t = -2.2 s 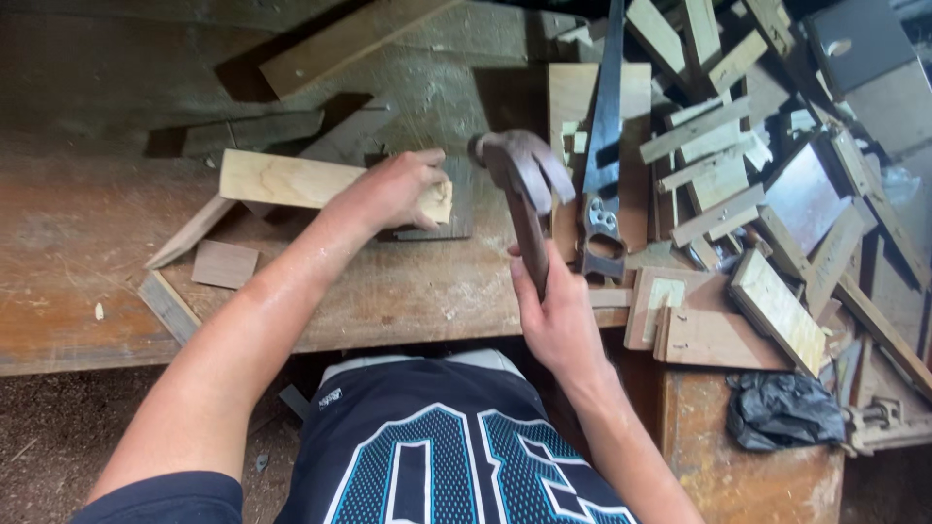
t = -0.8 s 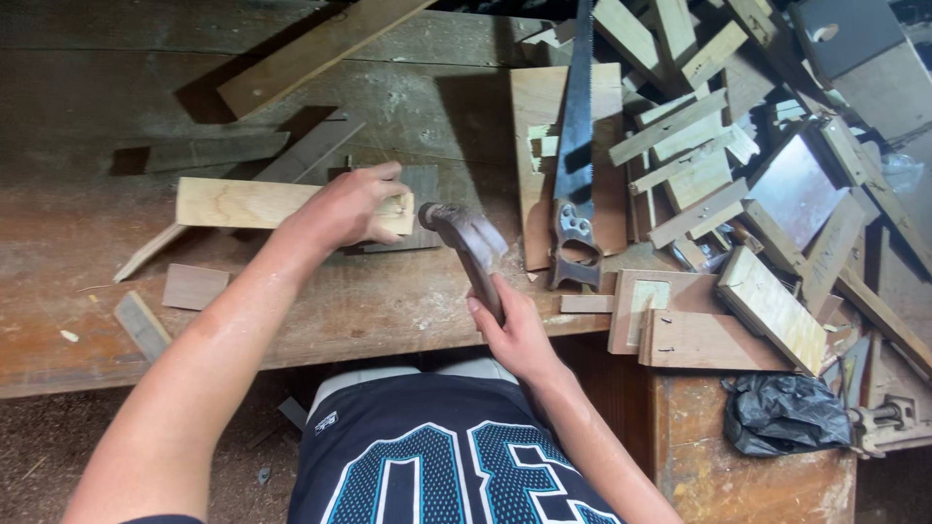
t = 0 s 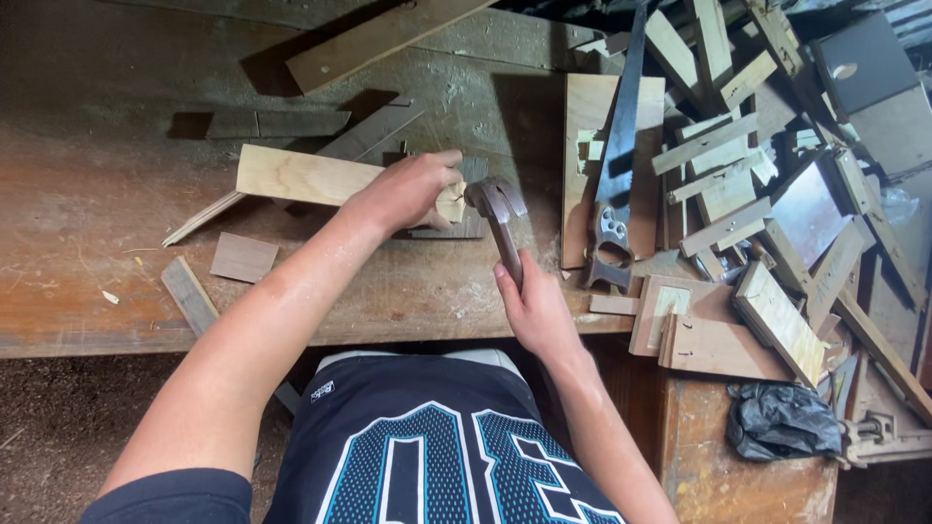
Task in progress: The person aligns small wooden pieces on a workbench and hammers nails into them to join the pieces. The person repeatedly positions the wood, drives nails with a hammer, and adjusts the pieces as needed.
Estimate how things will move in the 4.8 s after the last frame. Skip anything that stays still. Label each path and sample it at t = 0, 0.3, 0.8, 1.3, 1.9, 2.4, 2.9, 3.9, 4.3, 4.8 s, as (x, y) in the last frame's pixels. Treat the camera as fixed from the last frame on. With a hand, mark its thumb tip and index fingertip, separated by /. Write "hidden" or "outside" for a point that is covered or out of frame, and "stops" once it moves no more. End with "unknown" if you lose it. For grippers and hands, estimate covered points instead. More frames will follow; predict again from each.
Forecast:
claw hammer with wooden handle: (504, 240) (501, 231) (533, 223) (504, 248) (509, 267) (510, 245) (519, 238) (492, 245) stops
right hand: (499, 269)/(509, 275) (498, 260)/(510, 271) (517, 254)/(521, 258) (495, 264)/(507, 259) (502, 290)/(515, 287) (496, 270)/(511, 280) (505, 267)/(515, 274) (487, 273)/(500, 284) (492, 270)/(505, 281) (490, 268)/(501, 275)

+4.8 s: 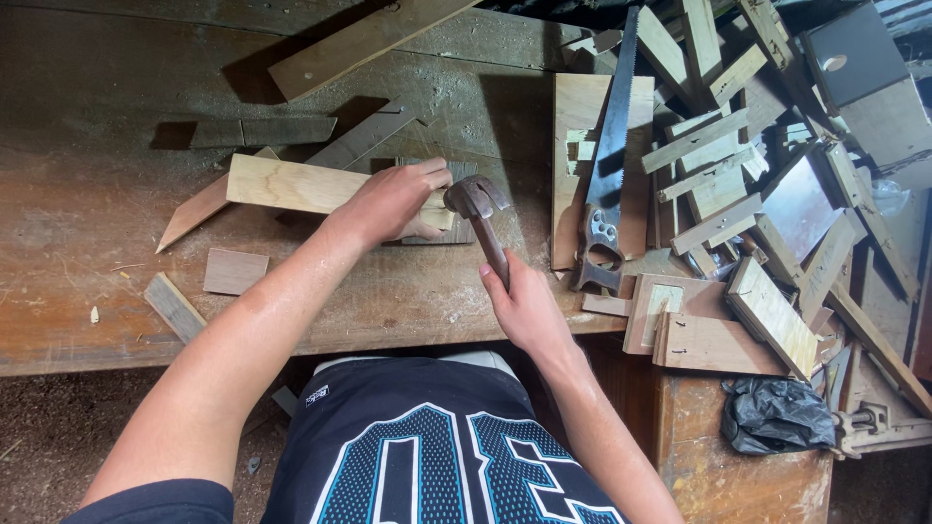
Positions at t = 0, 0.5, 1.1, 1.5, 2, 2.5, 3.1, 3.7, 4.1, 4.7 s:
claw hammer with wooden handle: (489, 240) (488, 242) (487, 239) (502, 220) (493, 195) stops
pale wooden plank with nailed end piece: (338, 191) (335, 192) (337, 194) (337, 196) (402, 227) stops
right hand: (484, 268)/(496, 275) (482, 268)/(494, 280) (482, 266)/(493, 273) (459, 246)/(489, 213) (458, 251)/(473, 197) stops

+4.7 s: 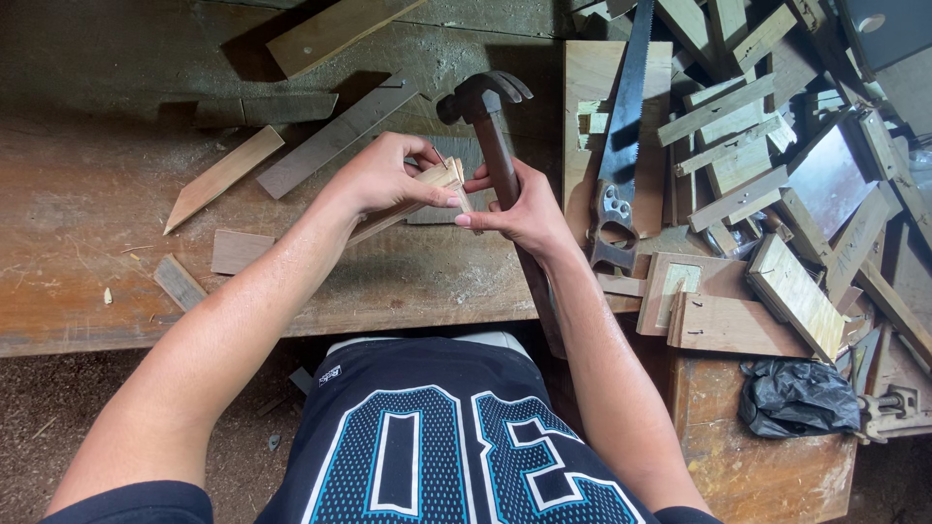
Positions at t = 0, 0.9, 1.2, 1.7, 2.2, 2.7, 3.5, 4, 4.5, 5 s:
claw hammer with wooden handle: (498, 160) (515, 181) (527, 200) (514, 196) (504, 219) (561, 176) (548, 198) (547, 210) (513, 225) (487, 219)
pale wooden plank with nailed end piece: (403, 205) (344, 188) (345, 169) stops
left hand: (450, 207)/(440, 172) (450, 212)/(442, 157) (442, 210)/(451, 150) (440, 213)/(446, 149) (442, 210)/(448, 159) (441, 212)/(448, 154) (439, 221)/(448, 168) stops
right hand: (457, 224)/(477, 177) (469, 222)/(492, 182) (482, 235)/(507, 205) (487, 216)/(499, 202) (500, 246)/(502, 240) (543, 221)/(538, 208) (533, 243)/(532, 234) (525, 249)/(521, 244) (499, 245)/(504, 245) (482, 236)/(490, 229)

